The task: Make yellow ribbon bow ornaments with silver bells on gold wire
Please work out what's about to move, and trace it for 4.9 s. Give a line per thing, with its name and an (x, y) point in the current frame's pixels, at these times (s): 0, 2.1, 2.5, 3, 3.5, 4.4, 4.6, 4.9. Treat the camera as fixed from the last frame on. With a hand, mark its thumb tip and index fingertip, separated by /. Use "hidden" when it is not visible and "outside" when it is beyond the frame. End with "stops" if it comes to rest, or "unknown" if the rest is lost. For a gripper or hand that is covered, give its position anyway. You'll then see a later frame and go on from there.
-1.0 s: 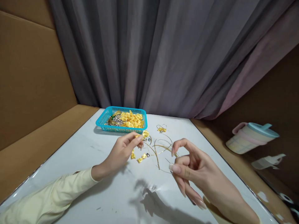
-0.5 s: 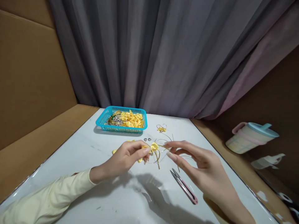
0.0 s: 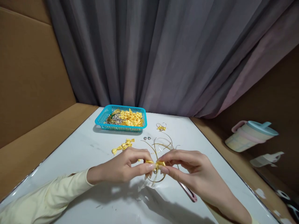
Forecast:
yellow ribbon bow with silver bell: (156, 165) (147, 139) (152, 148) (154, 161) (155, 162) (153, 153) stops
thin gold wire loop: (156, 180) (143, 172) (153, 171) (155, 178) (155, 177) (153, 179) stops
left hand: (153, 165)/(149, 177) (144, 140)/(142, 149) (148, 148)/(147, 158) (151, 159)/(148, 172) (152, 160)/(149, 172) (149, 152)/(146, 165) stops

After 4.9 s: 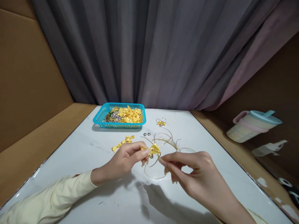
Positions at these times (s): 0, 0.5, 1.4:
right hand: (166, 160)/(160, 170) (163, 157)/(158, 164) (163, 158)/(158, 164)

